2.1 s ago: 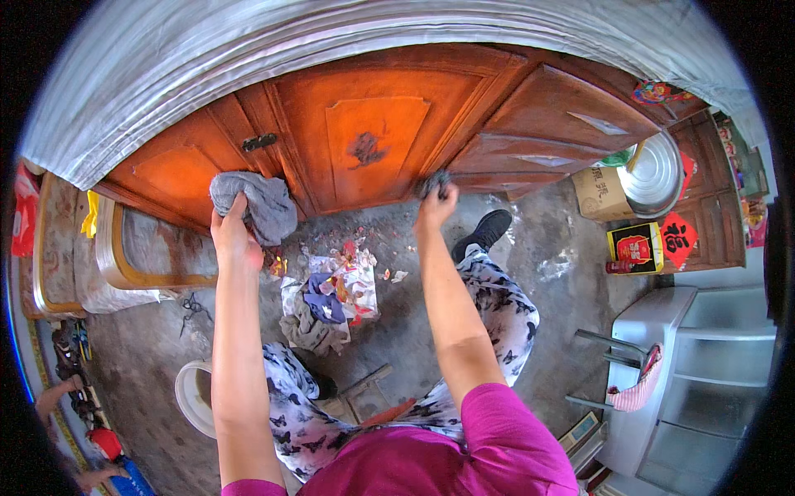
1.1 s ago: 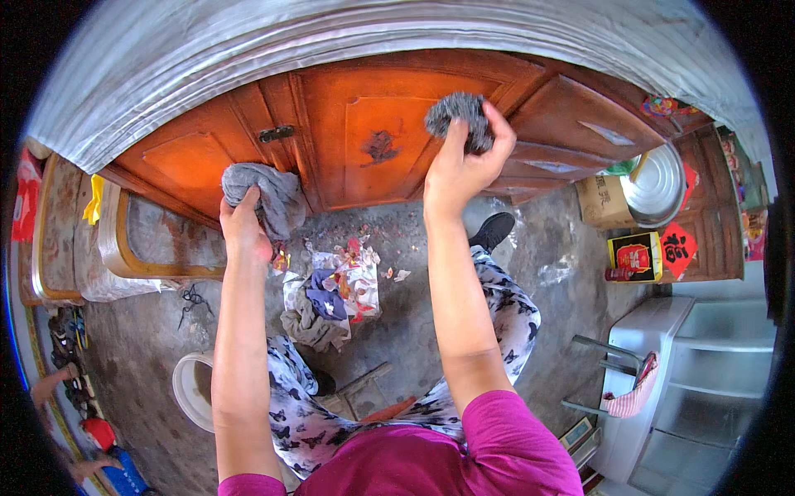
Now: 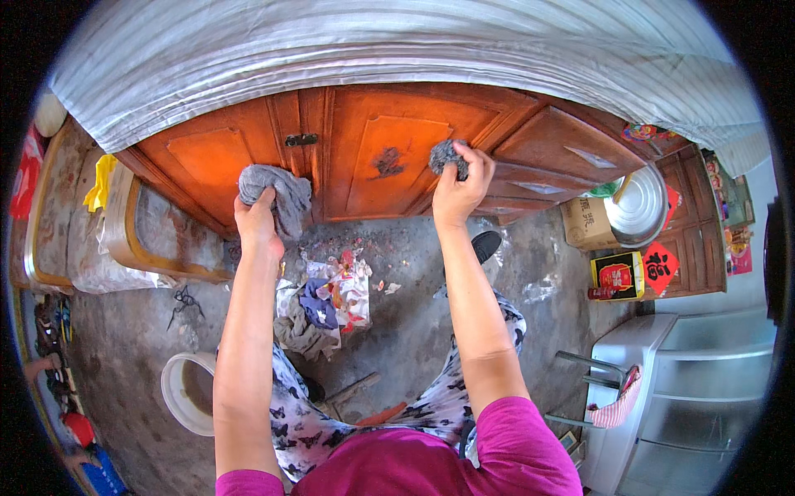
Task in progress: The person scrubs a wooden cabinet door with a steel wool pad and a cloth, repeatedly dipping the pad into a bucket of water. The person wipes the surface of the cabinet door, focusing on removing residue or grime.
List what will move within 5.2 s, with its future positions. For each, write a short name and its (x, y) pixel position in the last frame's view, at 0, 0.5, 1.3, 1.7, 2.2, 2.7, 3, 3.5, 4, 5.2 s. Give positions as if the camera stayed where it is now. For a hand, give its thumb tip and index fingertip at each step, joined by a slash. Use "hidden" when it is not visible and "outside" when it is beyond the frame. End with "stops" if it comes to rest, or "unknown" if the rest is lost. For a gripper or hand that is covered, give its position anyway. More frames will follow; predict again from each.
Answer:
steel wool pad: (448, 159) (441, 170) (436, 155) (426, 155) (415, 137) (425, 130) (344, 157) (385, 169) (389, 183) (409, 150)
right hand: (454, 162)/(457, 146) (448, 170)/(455, 157) (441, 156)/(453, 146) (429, 158)/(439, 145) (420, 141)/(425, 124) (426, 124)/(445, 115) (353, 162)/(354, 149) (388, 171)/(393, 160) (396, 185)/(400, 176) (412, 149)/(424, 141)

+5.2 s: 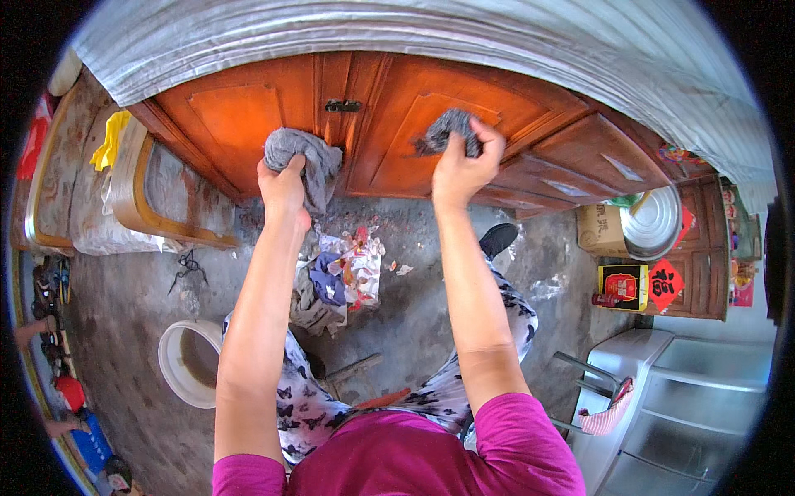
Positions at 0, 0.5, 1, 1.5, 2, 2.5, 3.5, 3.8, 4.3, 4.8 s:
steel wool pad: (453, 133) (438, 156) (443, 149) (442, 135) (429, 142) (440, 156) (406, 180) (395, 184) (398, 162) (398, 176)
right hand: (456, 133)/(471, 127) (444, 158)/(454, 150) (447, 151)/(461, 143) (443, 140)/(460, 133) (432, 143)/(447, 137) (440, 153)/(458, 154) (408, 174)/(420, 171) (400, 177)/(409, 176) (401, 170)/(410, 167) (404, 168)/(413, 168)

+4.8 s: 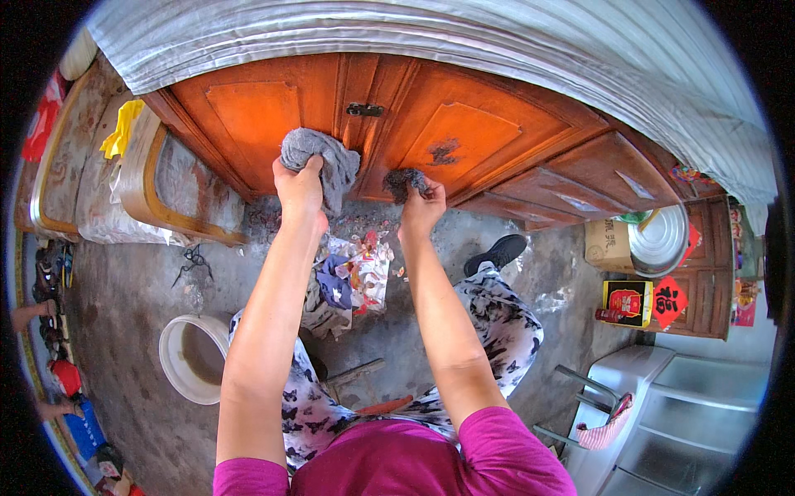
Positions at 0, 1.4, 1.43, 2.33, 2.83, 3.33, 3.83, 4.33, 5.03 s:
gray cloth: (324, 160) (321, 161) (317, 162) (316, 164) (317, 164) (316, 163) (320, 160) (335, 147) (329, 153)
steel wool pad: (405, 185) (424, 181) (428, 178) (435, 172) (420, 172) (437, 155) (426, 177) (474, 129) (426, 172)
right hand: (411, 177)/(420, 177) (427, 180)/(436, 175) (431, 175)/(442, 171) (444, 172)/(454, 169) (429, 175)/(434, 164) (446, 159)/(454, 149) (433, 178)/(444, 169) (484, 138)/(492, 123) (443, 176)/(433, 166)

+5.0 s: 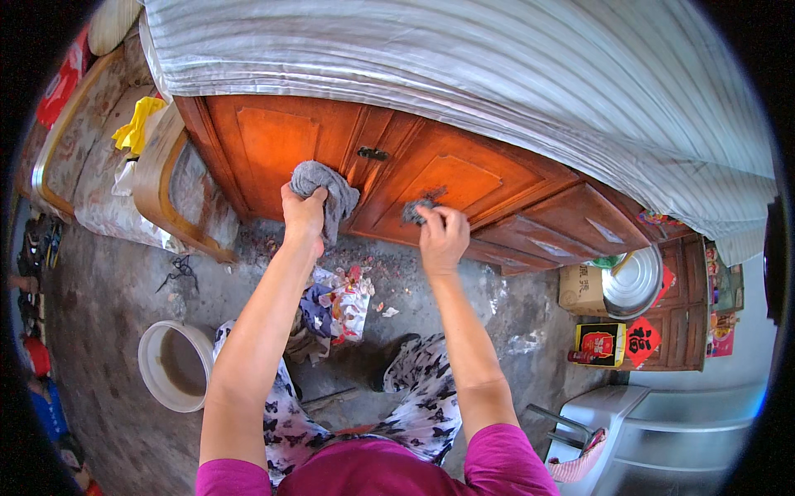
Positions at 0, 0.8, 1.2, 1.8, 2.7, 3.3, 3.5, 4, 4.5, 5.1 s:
gray cloth: (334, 184) (327, 191) (325, 190) (322, 192) (322, 193) (319, 193) (320, 193) (325, 193) stops
steel wool pad: (419, 212) (434, 198) (441, 194) (429, 200) (427, 196) (422, 202) (459, 186) (444, 195) (438, 198) (422, 202)
right hand: (434, 217)/(426, 207) (440, 209)/(436, 201) (446, 206)/(446, 194) (435, 212)/(431, 202) (437, 204)/(431, 195) (437, 210)/(432, 199) (458, 198)/(457, 186) (444, 205)/(441, 196) (443, 208)/(438, 198) (434, 211)/(426, 202)

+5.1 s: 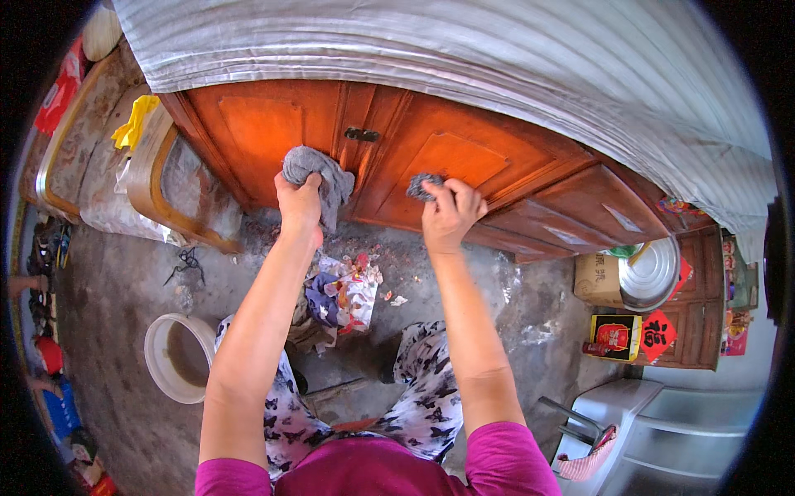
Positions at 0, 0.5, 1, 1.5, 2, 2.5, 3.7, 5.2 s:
steel wool pad: (424, 187) (426, 187) (412, 199) (425, 193) (460, 187) (441, 193) (431, 188) (406, 194)
right hand: (437, 196)/(427, 188) (439, 197)/(431, 185) (425, 203)/(415, 195) (441, 199)/(432, 189) (462, 199)/(458, 186) (454, 202)/(450, 191) (445, 196)/(438, 184) (420, 198)/(408, 190)

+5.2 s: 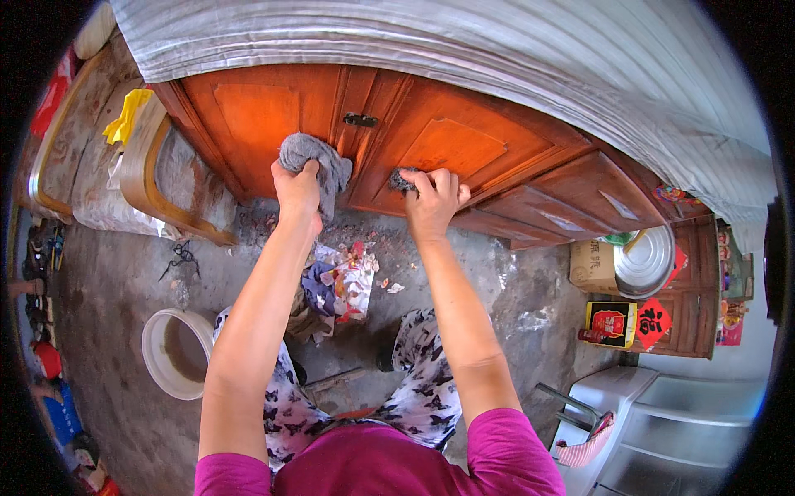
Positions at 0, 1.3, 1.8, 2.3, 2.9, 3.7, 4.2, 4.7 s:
gray cloth: (319, 165) (318, 165) (316, 165) (315, 164) (322, 164) (376, 143) (371, 189) (437, 118)
steel wool pad: (404, 180) (447, 142) (423, 145) (423, 139) (480, 146) (473, 187) (469, 189) (492, 198)
left hand: (314, 160)/(303, 153) (317, 164)/(300, 157) (313, 161)/(298, 153) (312, 161)/(297, 152) (314, 161)/(300, 153) (373, 161)/(373, 120) (370, 207)/(390, 192) (421, 122)/(439, 91)
right hand: (418, 184)/(406, 176) (446, 152)/(448, 140) (439, 150)/(437, 137) (441, 145)/(438, 131) (478, 147)/(489, 134) (478, 182)/(488, 177) (479, 181)/(484, 178) (502, 194)/(507, 192)

